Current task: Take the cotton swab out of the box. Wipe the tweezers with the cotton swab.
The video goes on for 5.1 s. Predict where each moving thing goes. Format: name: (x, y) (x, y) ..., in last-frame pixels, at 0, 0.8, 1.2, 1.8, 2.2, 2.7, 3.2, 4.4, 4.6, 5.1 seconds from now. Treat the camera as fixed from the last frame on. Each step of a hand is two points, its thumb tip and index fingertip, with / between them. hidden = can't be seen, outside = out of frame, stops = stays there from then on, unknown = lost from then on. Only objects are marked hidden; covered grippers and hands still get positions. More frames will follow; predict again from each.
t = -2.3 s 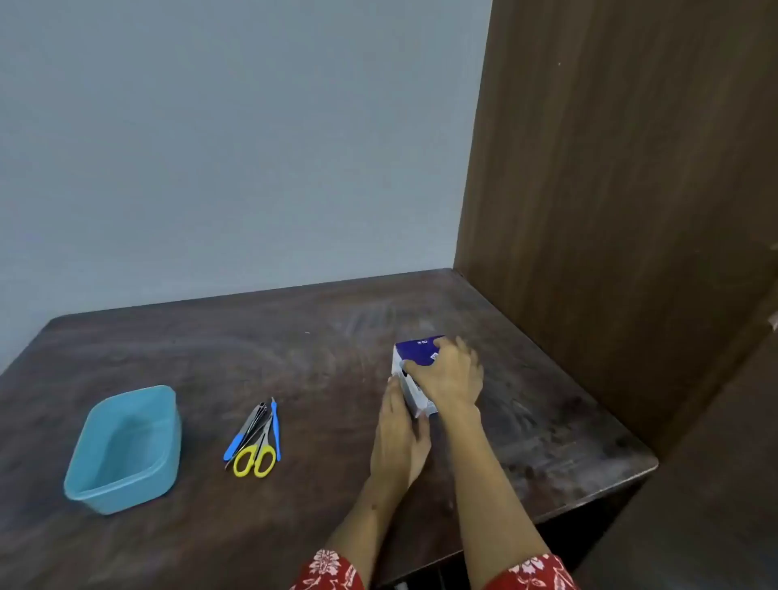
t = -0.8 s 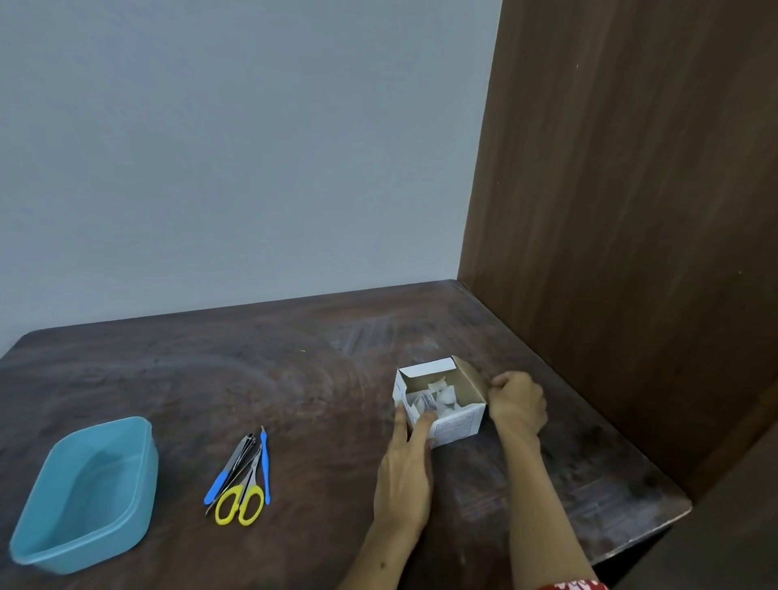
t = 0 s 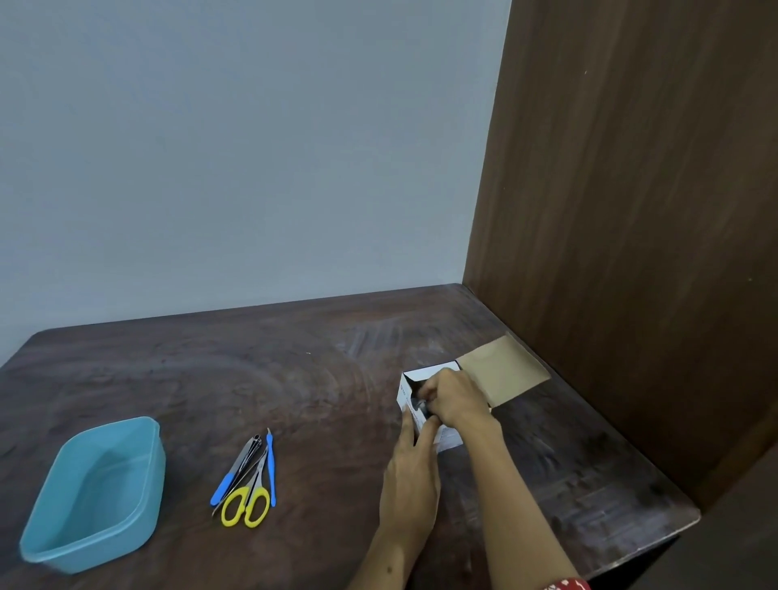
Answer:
white cotton swab pad: hidden (427, 387) (428, 389) (433, 387) (439, 384) (450, 370) (513, 353) (436, 389) (434, 393) (350, 406)
left hand: (434, 439)/(444, 411) (434, 438)/(439, 405) (432, 441)/(440, 404) (430, 440)/(438, 401) (431, 440)/(437, 402) (431, 440)/(439, 402) (430, 442)/(432, 398) (445, 436)/(421, 402) (450, 437)/(424, 401) (319, 499)/(329, 434)
right hand: (436, 402)/(418, 397) (439, 382)/(429, 377) (426, 384)/(426, 384) (437, 379)/(429, 380) (448, 376)/(437, 378) (456, 368)/(448, 369) (535, 354)/(530, 345) (443, 390)/(440, 386) (442, 394)/(437, 391) (367, 405)/(350, 399)

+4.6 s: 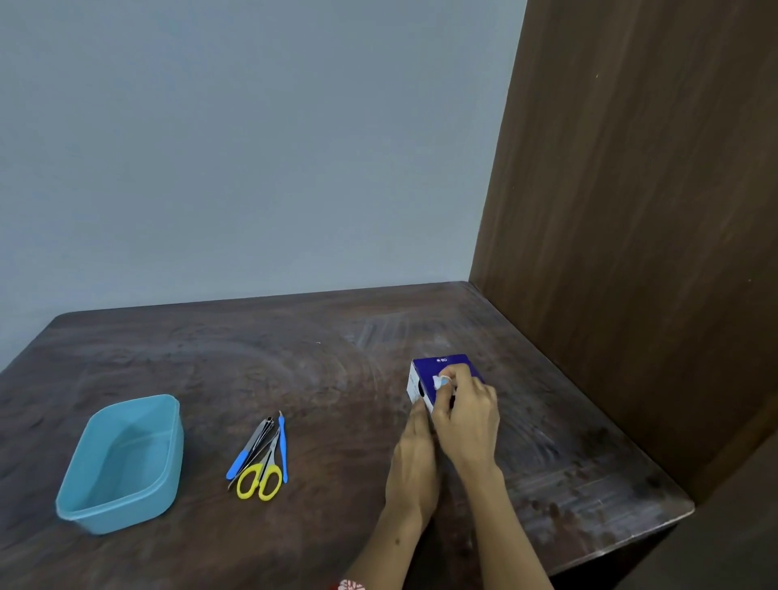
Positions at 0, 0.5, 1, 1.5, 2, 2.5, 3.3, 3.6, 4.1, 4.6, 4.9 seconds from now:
white cotton swab pad: (440, 382) (360, 391) hidden hidden hidden hidden (256, 398) (263, 395) stops
blue tweezers: (283, 448) (283, 448) (278, 435) (302, 429) (283, 382) (263, 394) (259, 397) (267, 389) (271, 395) stops
left hand: (455, 422)/(431, 390) (329, 476)/(340, 416) (231, 489)/(255, 437) (255, 490)/(265, 447) (277, 428)/(280, 394) (266, 421)/(262, 388) (256, 417)/(262, 394) (260, 426)/(261, 391) (262, 428)/(266, 403) stops
right hand: (449, 382)/(444, 380) (376, 390)/(361, 384) (293, 431)/(293, 428) (297, 436)/(299, 439) (280, 396)/(281, 390) (275, 407)/(266, 400) (262, 406)/(260, 394) (268, 404)/(265, 394) (267, 398)/(268, 392) (271, 397)/(273, 391) (273, 397)/(276, 391)

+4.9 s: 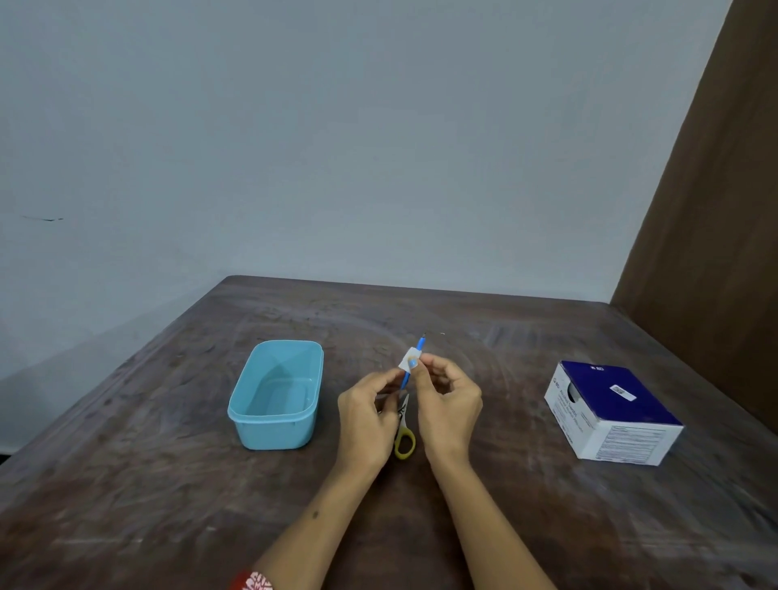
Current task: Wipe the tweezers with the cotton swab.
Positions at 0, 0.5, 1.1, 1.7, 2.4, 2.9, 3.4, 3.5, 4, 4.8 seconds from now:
white cotton swab pad: (410, 359) (411, 363) (412, 364) (409, 364) (402, 366) (413, 362) (408, 368) (426, 356) stops
left hand: (394, 395)/(404, 366) (393, 399)/(405, 369) (397, 397)/(406, 369) (398, 395)/(409, 375) stops

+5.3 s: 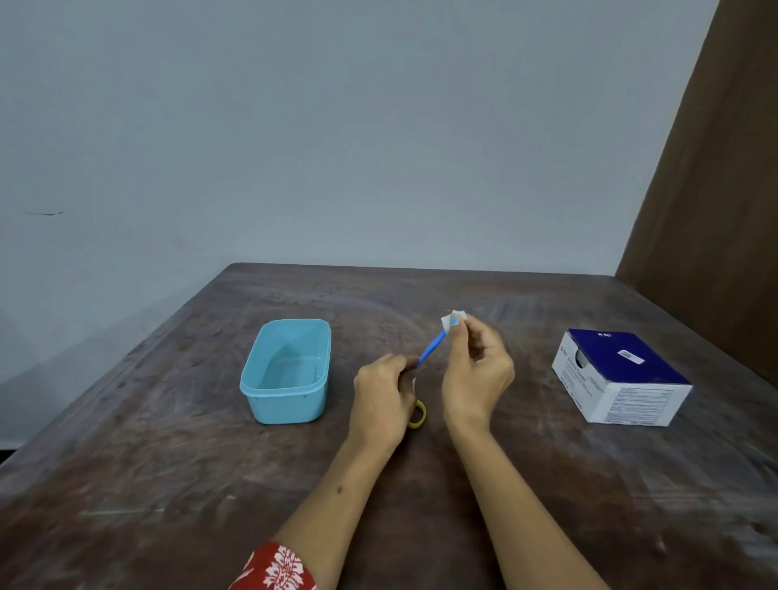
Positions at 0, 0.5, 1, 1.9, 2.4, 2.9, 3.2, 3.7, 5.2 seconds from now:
white cotton swab pad: (452, 320) (417, 336) (423, 337) (404, 342) (402, 343) (402, 342) (402, 342) hidden (416, 344)
blue tweezers: (433, 346) (421, 333) (429, 327) (408, 347) (405, 346) (406, 345) (406, 345) (406, 344) (401, 333)
left hand: (408, 368)/(417, 352) (402, 367)/(414, 351) (404, 357)/(407, 335) (397, 340)/(399, 331) (396, 340)/(399, 330) (396, 340)/(399, 329) (397, 341)/(398, 330) (401, 342)/(402, 329) (394, 352)/(399, 329)
right hand: (459, 319)/(459, 313) (418, 335)/(417, 333) (420, 336)/(421, 335) (411, 366)/(418, 372) (405, 364)/(410, 365) (408, 362)/(409, 363) (405, 362)/(407, 365) (408, 363)/(411, 372) (416, 346)/(414, 330)

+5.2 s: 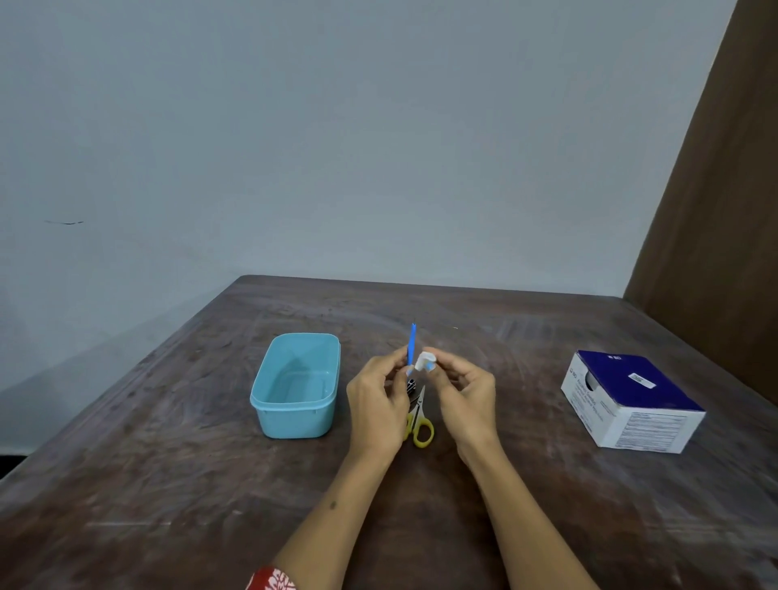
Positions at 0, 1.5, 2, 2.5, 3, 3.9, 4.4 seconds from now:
blue tweezers: (411, 350) (429, 354) (429, 364) (432, 365) (430, 367) (432, 364) (424, 362)
left hand: (403, 369)/(409, 346) (411, 384)/(423, 371) (408, 387)/(422, 375) (412, 389)/(428, 371) (407, 393)/(424, 373) (409, 388)/(425, 371) (401, 389)/(419, 374)
right hand: (425, 364)/(424, 348) (419, 360)/(425, 357) (432, 353)/(437, 350) (436, 353)/(435, 351) (435, 356)/(435, 350) (439, 355)/(440, 350) (427, 360)/(429, 353)

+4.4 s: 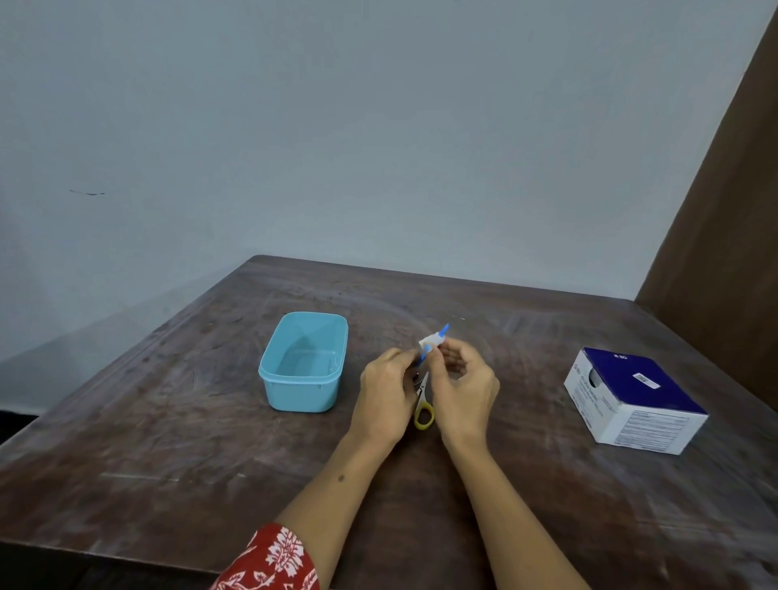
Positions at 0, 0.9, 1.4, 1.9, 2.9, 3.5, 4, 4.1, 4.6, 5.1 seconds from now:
white cotton swab pad: (430, 343) (427, 349) (439, 342) (446, 337) (452, 335) (463, 331) (459, 333) (459, 334) (484, 331) (437, 338)
blue tweezers: (429, 348) (435, 346) (436, 350) (435, 354) (436, 352) (440, 352) (437, 354) (435, 356) (447, 353) (428, 338)
right hand: (432, 345)/(435, 339) (427, 346)/(429, 349) (440, 341)/(439, 341) (447, 337)/(448, 334) (450, 339)/(496, 320) (463, 336)/(506, 318) (454, 339)/(489, 333) (453, 340)/(487, 335) (481, 330)/(518, 325) (441, 342)/(443, 327)

